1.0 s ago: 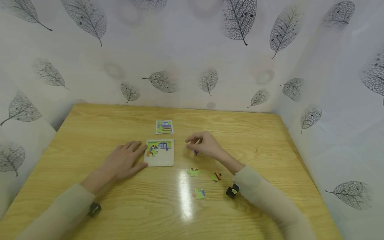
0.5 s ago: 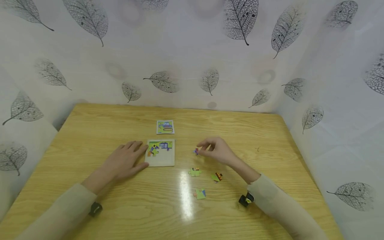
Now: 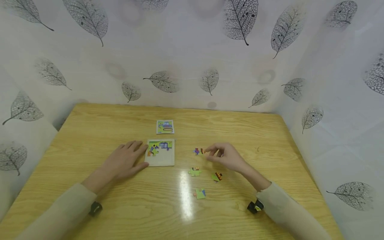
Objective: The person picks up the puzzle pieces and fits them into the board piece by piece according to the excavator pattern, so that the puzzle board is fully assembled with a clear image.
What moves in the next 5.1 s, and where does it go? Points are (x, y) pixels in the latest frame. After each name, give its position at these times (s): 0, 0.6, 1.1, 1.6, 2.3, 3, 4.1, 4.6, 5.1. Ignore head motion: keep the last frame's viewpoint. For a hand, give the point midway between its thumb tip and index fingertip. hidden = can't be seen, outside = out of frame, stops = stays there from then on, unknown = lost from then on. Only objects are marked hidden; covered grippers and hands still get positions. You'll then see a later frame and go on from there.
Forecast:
right hand: (206, 155) (214, 165) (220, 165) (221, 164) (208, 155) (201, 153) (201, 154) (199, 155) (202, 149)

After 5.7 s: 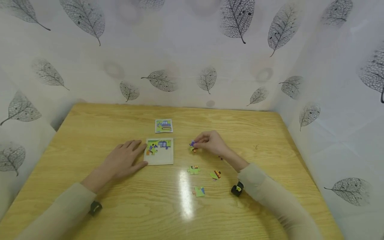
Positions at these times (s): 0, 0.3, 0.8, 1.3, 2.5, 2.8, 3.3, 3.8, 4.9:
purple, green and red puzzle piece: (193, 147) (185, 148) (170, 147) (161, 149) (159, 150) stops
right hand: (194, 145) (186, 146) (170, 144) (161, 147) (158, 151) (157, 153) (157, 152) (166, 151) (222, 149)

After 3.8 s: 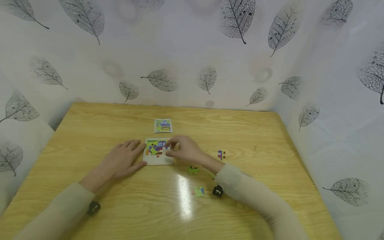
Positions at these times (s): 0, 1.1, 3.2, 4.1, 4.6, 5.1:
purple and red puzzle piece: (221, 155) (221, 155) (219, 154) (213, 149) (200, 145) (185, 146)
right hand: (165, 151) (221, 149) (221, 155) (216, 150) (202, 145) (187, 146)

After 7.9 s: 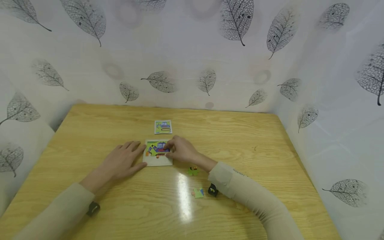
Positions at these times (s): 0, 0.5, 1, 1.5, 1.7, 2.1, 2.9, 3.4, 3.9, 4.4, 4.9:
right hand: (165, 153) (164, 153) (167, 152) (179, 151) (185, 152) (196, 162) (198, 190) (195, 193) (196, 190) (194, 192) (191, 190)

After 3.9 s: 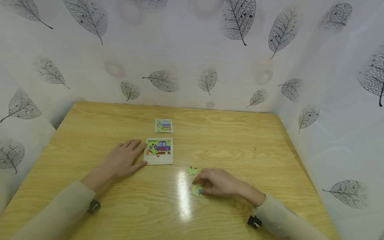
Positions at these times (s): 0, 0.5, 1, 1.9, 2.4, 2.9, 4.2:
green puzzle piece with blue corner: (196, 190) (193, 190) (192, 190) (193, 187) (189, 179) (177, 165) (153, 155)
right hand: (196, 189) (194, 191) (192, 189) (193, 185) (191, 177) (178, 163) (154, 154)

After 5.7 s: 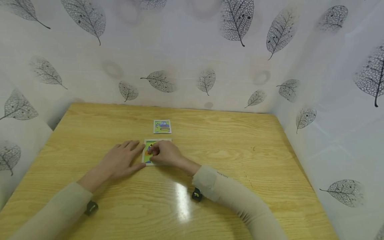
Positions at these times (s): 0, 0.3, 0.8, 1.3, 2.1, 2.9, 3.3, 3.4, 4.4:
right hand: (149, 158) (149, 158) (150, 158) (164, 157) (192, 160) (194, 171) (194, 173) (194, 173) (195, 168)

